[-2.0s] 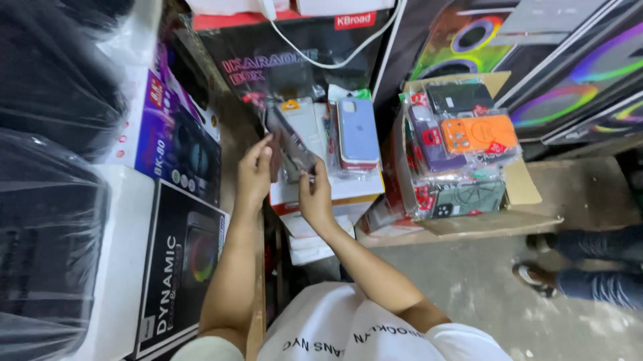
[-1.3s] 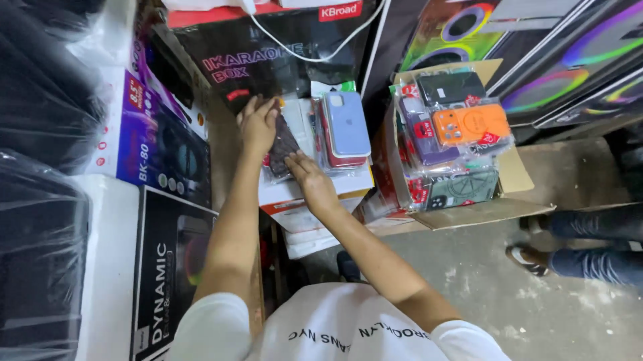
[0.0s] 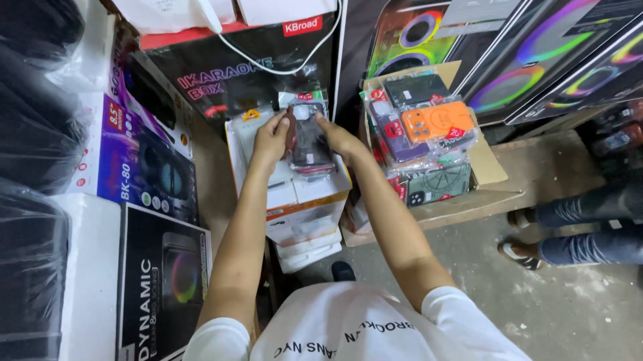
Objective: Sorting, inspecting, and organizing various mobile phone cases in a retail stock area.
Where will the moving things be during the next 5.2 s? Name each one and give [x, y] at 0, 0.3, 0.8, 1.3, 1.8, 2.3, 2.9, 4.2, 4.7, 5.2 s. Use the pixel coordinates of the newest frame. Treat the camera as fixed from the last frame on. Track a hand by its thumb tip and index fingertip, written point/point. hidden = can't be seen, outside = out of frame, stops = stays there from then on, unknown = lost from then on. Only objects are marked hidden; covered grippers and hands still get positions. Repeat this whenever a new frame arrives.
brown cloth: [289, 130] [238, 130] [266, 133] [231, 178] [241, 180] [252, 182] [229, 180] hidden [274, 169] [247, 146]
frosted white packaged phone case: [253, 140] [253, 140] [253, 140] [246, 159] [255, 169] [238, 161] [238, 159] [260, 168] [287, 146] [326, 136]
left hand: [288, 120]/[289, 112] [236, 124]/[234, 110] [270, 142]/[271, 129] [225, 171]/[224, 160] [265, 150]/[267, 137] [247, 173]/[249, 161] [236, 175]/[223, 159] [256, 140]/[254, 126] [289, 177]/[278, 152] [256, 147]/[246, 135]
right hand: [316, 112]/[316, 122] [321, 119]/[342, 109] [271, 191]/[263, 172] [265, 193]/[251, 174] [273, 189]/[280, 186] [261, 192]/[267, 180] [261, 201]/[256, 175] [270, 193]/[276, 173] [299, 181]/[313, 155] [291, 201]/[285, 192]

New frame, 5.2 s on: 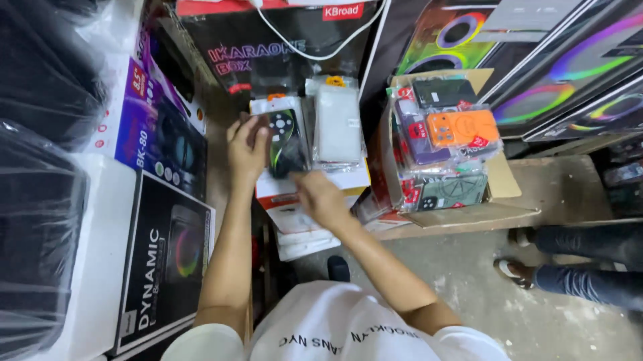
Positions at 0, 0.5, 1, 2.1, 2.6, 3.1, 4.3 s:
brown cloth: [257, 130] [254, 138] [249, 146] [254, 139] [232, 157] hidden [288, 166]
black and green packaged phone case: [285, 142] [272, 138] [242, 130] [276, 154] [256, 157] [274, 152] [341, 127]
left hand: [266, 132]/[257, 118] [279, 145]/[282, 132] [237, 132]/[239, 120] [259, 147]/[253, 134] [252, 156]/[231, 139] [288, 161]/[292, 146] [299, 159]/[292, 143]
right hand: [297, 190]/[292, 179] [285, 179]/[276, 162] [274, 145]/[277, 131] [288, 176]/[298, 169] [253, 203]/[254, 184] [279, 188]/[285, 162] [356, 127]/[370, 117]

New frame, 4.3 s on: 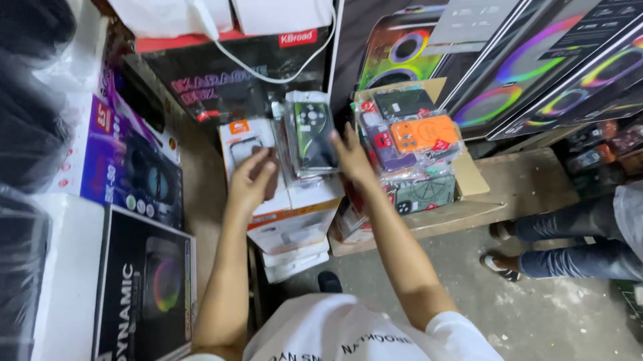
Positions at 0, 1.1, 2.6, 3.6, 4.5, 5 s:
brown cloth: [267, 174] [266, 183] hidden [234, 222] [196, 186] [232, 153]
clear packaged phone case with green sticker: [246, 155] [253, 160] [259, 182] [203, 181] [249, 184] [268, 182]
left hand: [277, 168]/[270, 152] [262, 186]/[266, 170] [271, 162]/[271, 151] [215, 198]/[218, 189] [225, 185]/[191, 172] [275, 157]/[270, 145]
right hand: [331, 134]/[346, 125] [254, 225]/[263, 187] [275, 196]/[282, 196] [249, 208]/[244, 200] [270, 201]/[276, 191] [280, 204]/[285, 194]

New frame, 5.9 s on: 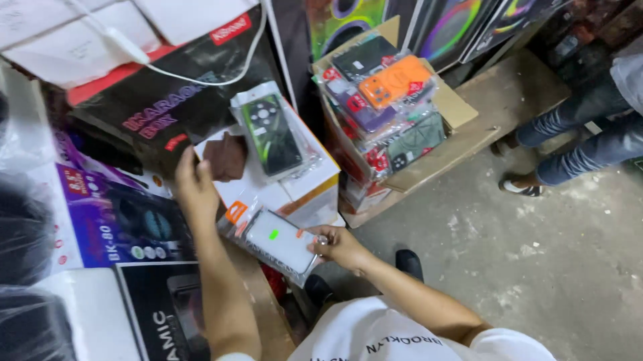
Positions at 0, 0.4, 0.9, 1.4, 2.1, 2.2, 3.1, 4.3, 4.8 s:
black and green packaged phone case: [271, 135] [271, 135] [271, 135] [271, 135] [271, 135] [271, 135] [271, 135] [271, 135] [247, 143]
clear packaged phone case with green sticker: [279, 241] [357, 217] [396, 174] [373, 129] [373, 123] [380, 129] [405, 102] [332, 81] [332, 79]
left hand: [204, 163]/[191, 149] [335, 263]/[329, 238] [416, 192]/[419, 200] [400, 137]/[388, 139] [413, 124]/[391, 132] [417, 130]/[399, 137] [439, 101]/[410, 109] [365, 97]/[348, 95] [267, 172]/[252, 175]
right hand: [309, 248]/[305, 233] [401, 231]/[389, 207] [439, 176]/[424, 151] [406, 119]/[393, 105] [402, 103]/[377, 102] [408, 106]/[383, 106] [429, 100]/[424, 89] [347, 67]/[338, 62] [329, 49]/[307, 67]

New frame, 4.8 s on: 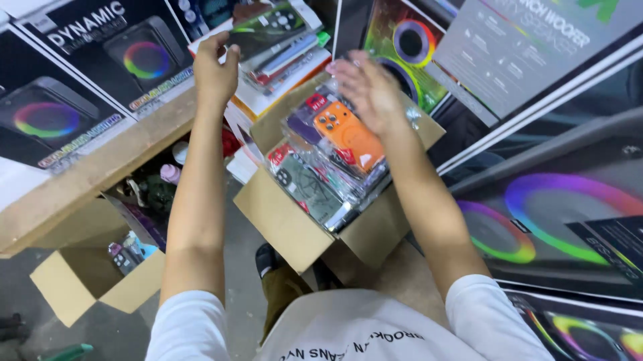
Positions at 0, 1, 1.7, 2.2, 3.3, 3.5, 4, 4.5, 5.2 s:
dark brown packaged phone case: hidden hidden hidden hidden [251, 47] [251, 47] [261, 46] [259, 28] [342, 145]
frosted white packaged phone case: hidden [254, 63] [254, 63] [272, 51] [353, 78] [373, 102] [374, 96] stops
black and green packaged phone case: [263, 30] [315, 95] [334, 129] [334, 129] [334, 129] [334, 129] [334, 129] [334, 129] hidden
left hand: [234, 49]/[226, 35] [327, 133]/[291, 96] [265, 132]/[237, 108] [245, 58]/[232, 46] [352, 125]/[334, 91] [369, 147]/[352, 116] [241, 54]/[227, 32] [244, 47]/[230, 28] [357, 193]/[345, 162]
right hand: [367, 57]/[351, 54] [356, 121]/[348, 97] [415, 102]/[411, 89] [276, 50]/[274, 63] [379, 109]/[378, 78] [402, 119]/[396, 96] [350, 48]/[345, 44] [266, 38]/[283, 50] [384, 159]/[380, 138]

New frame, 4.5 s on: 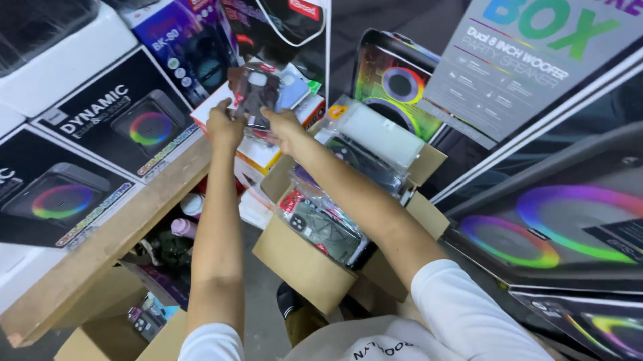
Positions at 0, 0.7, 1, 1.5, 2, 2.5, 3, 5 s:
dark brown packaged phone case: [257, 96] [359, 203] [353, 181] [353, 181] [353, 181] [353, 181] [353, 181] hidden
light blue phone case: [292, 93] [292, 93] [292, 93] [282, 108] [271, 95] [377, 139] [402, 143] [402, 143]
red packaged phone case: hidden [283, 176] [283, 176] [283, 176] [283, 176] [283, 176] [281, 130] [384, 174]
left hand: [245, 116]/[229, 101] [384, 253]/[367, 223] [339, 220]/[331, 202] [252, 118]/[239, 108] [264, 110]/[243, 91] [390, 166]/[359, 146] [259, 125]/[240, 105] [264, 127]/[251, 117]
right hand: [265, 106]/[281, 111] [405, 212]/[397, 192] [405, 180]/[412, 157] [290, 102]/[283, 104] [275, 103]/[282, 106] [403, 153]/[406, 129] [331, 99]/[318, 104] [296, 108]/[284, 115]

